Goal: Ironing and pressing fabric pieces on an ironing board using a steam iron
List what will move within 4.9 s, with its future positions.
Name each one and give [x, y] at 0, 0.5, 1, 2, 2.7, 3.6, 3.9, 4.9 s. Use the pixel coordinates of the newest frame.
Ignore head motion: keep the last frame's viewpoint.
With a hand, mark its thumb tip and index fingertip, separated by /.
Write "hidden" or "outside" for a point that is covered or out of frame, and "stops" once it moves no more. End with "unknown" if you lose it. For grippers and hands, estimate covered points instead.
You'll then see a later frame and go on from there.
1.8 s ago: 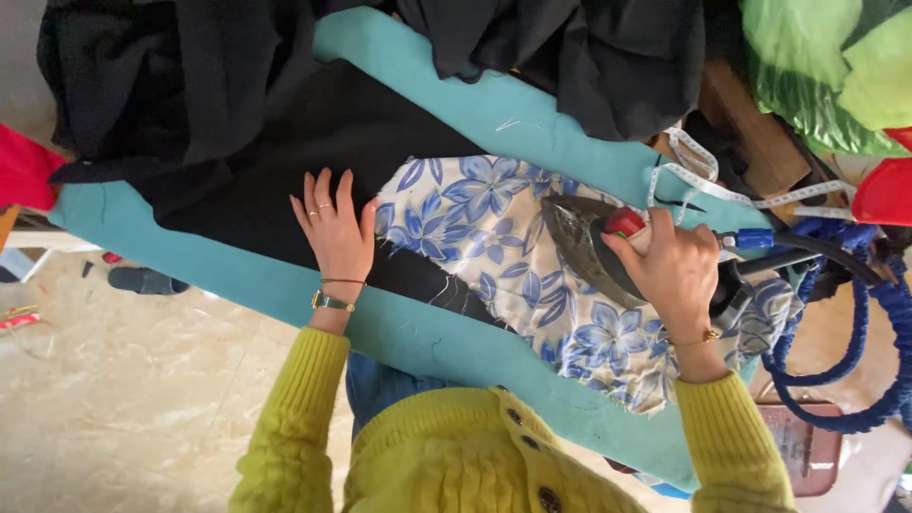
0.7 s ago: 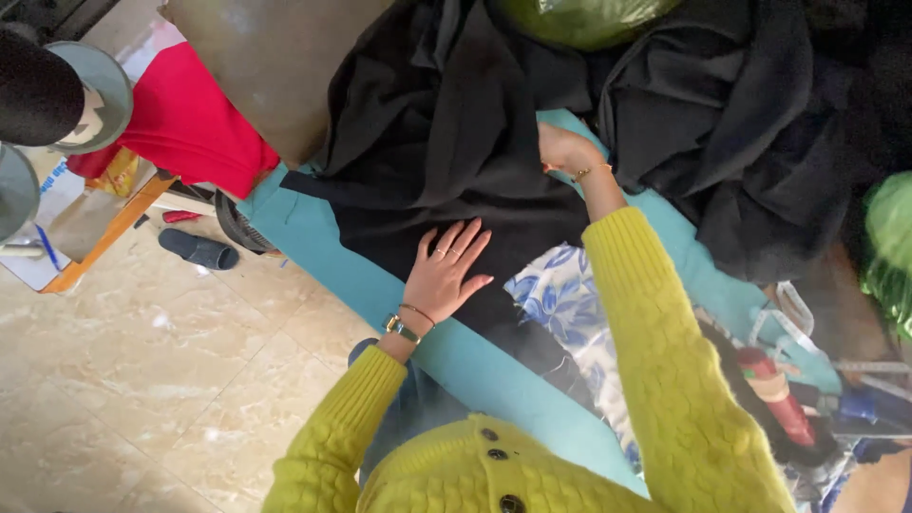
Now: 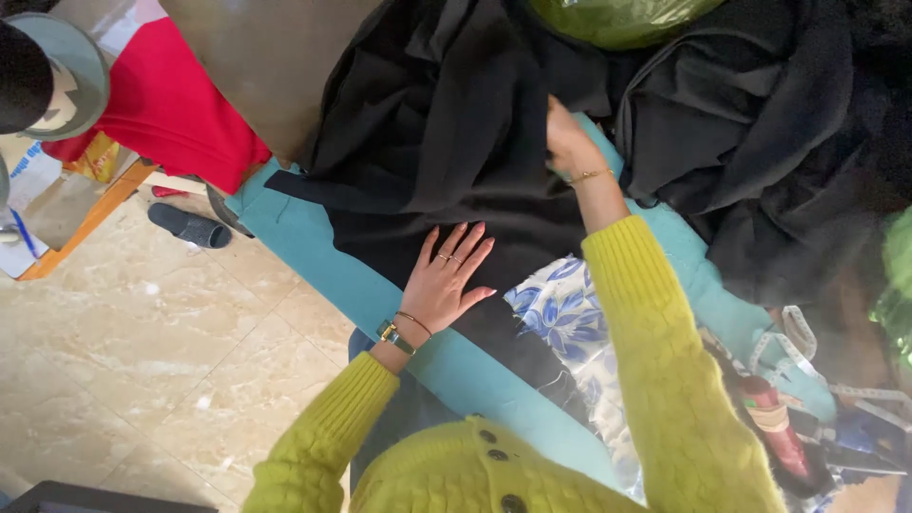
steam iron with red handle: [770, 427] [770, 427] [770, 427] [770, 427] [770, 427] [751, 424] [745, 411] [715, 359]
blue and white floral cloth: [591, 346] [591, 346] [591, 346] [591, 346] [591, 346] [634, 391] [630, 375] [669, 387]
left hand: [495, 289]/[494, 239] [508, 259]/[497, 231] [506, 258]/[506, 216] [536, 259]/[539, 213] [504, 288]/[491, 248] [592, 249]/[585, 249] [587, 225]/[605, 215] [575, 272]/[575, 248]
right hand: [525, 96]/[515, 97] [527, 193]/[530, 163] [512, 180]/[533, 167] [549, 200]/[559, 160] [734, 410]/[779, 389] [717, 394]/[760, 391] [702, 383]/[744, 376] [670, 321]/[712, 324]

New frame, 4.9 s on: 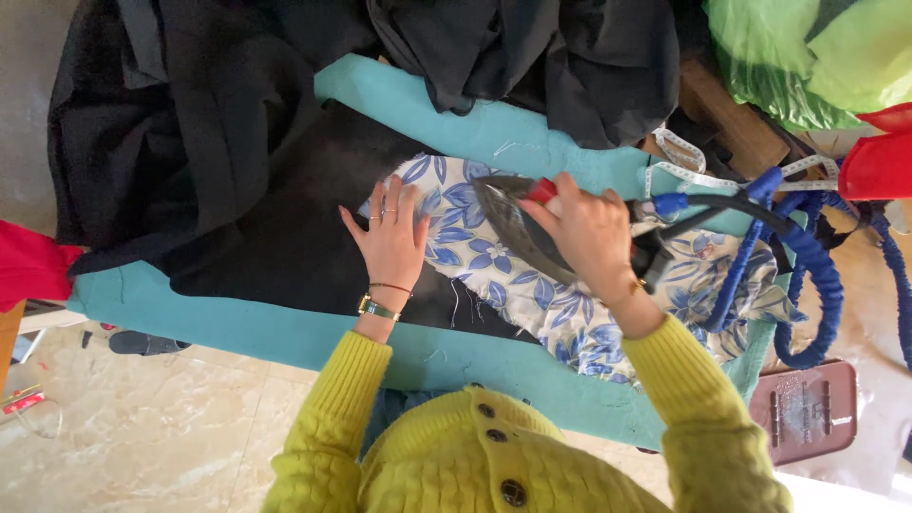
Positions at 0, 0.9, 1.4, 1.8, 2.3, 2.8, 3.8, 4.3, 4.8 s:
steam iron with red handle: [556, 228] [597, 240] [599, 249] [721, 291] [733, 295] [716, 352] [542, 276] [521, 273] [518, 270]
left hand: [428, 212]/[414, 189] [493, 323]/[500, 285] [493, 328]/[496, 299] [499, 331]/[504, 303] [510, 340]/[526, 308] [509, 335]/[521, 303] [462, 309]/[450, 275] [370, 226]/[365, 209] [347, 166]/[346, 138]
right hand: [518, 213]/[557, 195] [556, 232]/[593, 209] [561, 245]/[590, 221] [700, 296]/[734, 275] [715, 284]/[747, 277] [699, 357]/[731, 345] [501, 274]/[544, 256] [484, 269]/[525, 241] [482, 274]/[520, 241]

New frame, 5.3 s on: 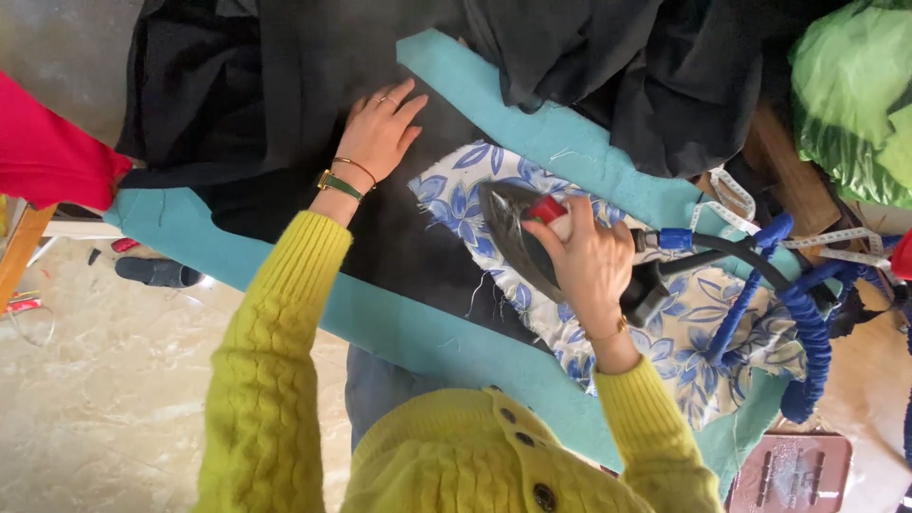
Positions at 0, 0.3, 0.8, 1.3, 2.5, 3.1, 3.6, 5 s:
steam iron with red handle: [559, 249] [530, 196] [480, 125] [509, 164] [422, 204] [383, 252] [352, 255] [494, 121]
left hand: [415, 125]/[423, 98] [418, 143]/[421, 122] [394, 269]/[387, 249] [387, 293]/[380, 269] [328, 296]/[324, 265] [288, 291]/[281, 282] [236, 228]/[234, 240] [225, 234]/[231, 240]
right hand: [525, 225]/[571, 205] [490, 165]/[537, 148] [428, 76]/[482, 63] [471, 127]/[514, 118] [383, 216]/[408, 182] [336, 272]/[359, 236] [300, 274]/[331, 235] [453, 74]/[497, 76]

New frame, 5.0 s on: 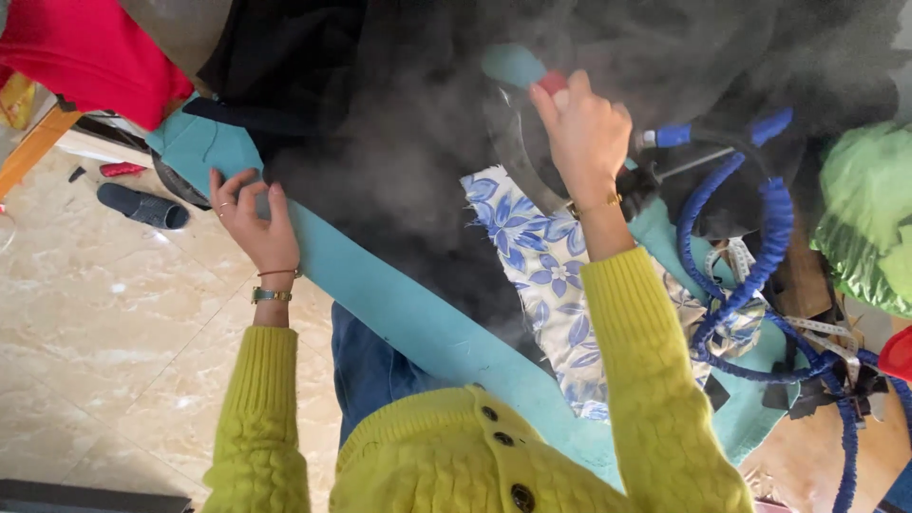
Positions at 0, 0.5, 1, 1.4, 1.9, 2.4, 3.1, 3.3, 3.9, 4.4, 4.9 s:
steam iron with red handle: [559, 143] [549, 205] [549, 215] [541, 136] [548, 198] [554, 241] [489, 186] [493, 197] [524, 225] [580, 305] [546, 319]
left hand: [272, 184]/[275, 192] [275, 186]/[273, 195] [276, 185]/[273, 195] [271, 185]/[275, 194] [277, 186]/[256, 179] [413, 191]/[417, 149] [469, 353]/[474, 303] [466, 358]/[471, 309] [447, 354]/[463, 340] [426, 202]/[443, 168] [399, 172]/[421, 143]
right hand: [534, 89]/[573, 103] [514, 175]/[558, 178] [516, 185]/[558, 189] [509, 71]/[558, 87] [520, 163]/[562, 165] [518, 238]/[559, 215] [449, 189]/[480, 160] [452, 201]/[481, 169] [482, 206]/[526, 188] [560, 299]/[594, 282] [508, 325]/[546, 294]

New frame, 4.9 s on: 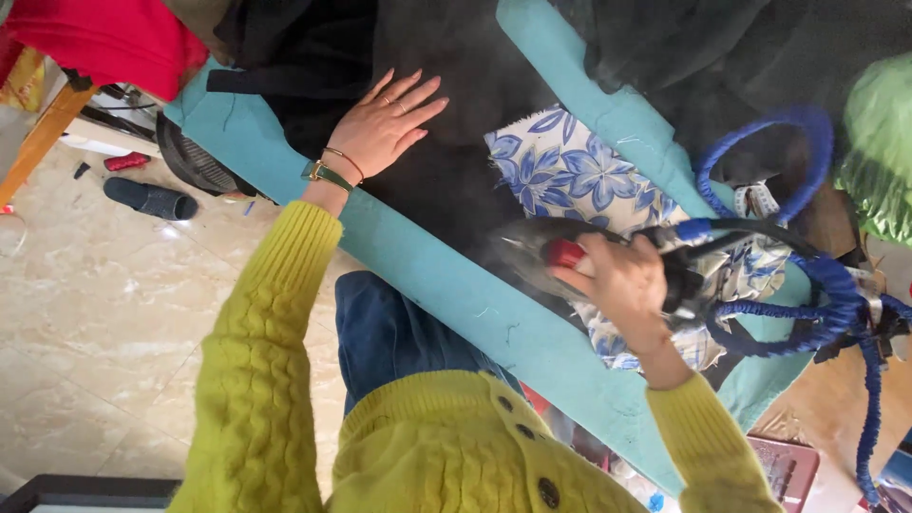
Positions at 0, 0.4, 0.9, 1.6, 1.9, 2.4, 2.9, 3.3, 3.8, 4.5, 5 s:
steam iron with red handle: [587, 268] [509, 205] [573, 269] [565, 121] [570, 146] [591, 214] [519, 136] [546, 206] [621, 223] [586, 99] [588, 207]
left hand: [426, 132]/[447, 100] [418, 116]/[440, 92] [419, 114]/[440, 91] [443, 139]/[455, 123] [470, 185]/[479, 165] [462, 210]/[460, 167] [406, 212]/[369, 170] [392, 212]/[356, 173] [416, 204]/[386, 166] stops
right hand: [549, 276]/[585, 243] [462, 205]/[507, 176] [539, 274]/[579, 252] [530, 76]/[580, 71] [534, 106]/[579, 106] [553, 217]/[595, 197] [472, 129]/[511, 102] [509, 224]/[538, 193] [591, 206]/[638, 196] [564, 39]/[608, 50] [553, 193]/[594, 186]

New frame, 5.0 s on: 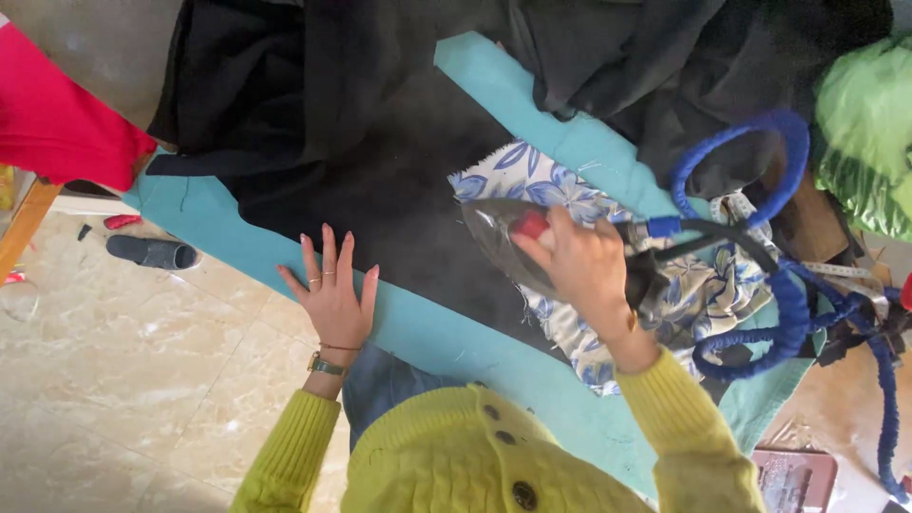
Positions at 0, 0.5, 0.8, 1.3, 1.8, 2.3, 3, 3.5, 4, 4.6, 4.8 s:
steam iron with red handle: [549, 254] [521, 169] [522, 135] [628, 257] [656, 280] stops
left hand: [377, 265]/[351, 233] [375, 262]/[357, 232] [373, 263]/[357, 234] [381, 265]/[363, 233] [422, 304]/[426, 267] [424, 326]/[434, 294] [534, 355]/[538, 306] [547, 383]/[558, 348] [485, 305]/[455, 266] [500, 237]/[498, 194] [433, 158]/[421, 121]
right hand: [511, 243]/[553, 231] [482, 128]/[529, 132] [473, 86]/[536, 79] [601, 237]/[646, 233] [633, 257]/[678, 257] [633, 252]/[681, 266] [630, 249]/[681, 261] [629, 252]/[678, 249] [629, 258]/[679, 252] [633, 258]/[682, 254] [637, 256]/[684, 262]

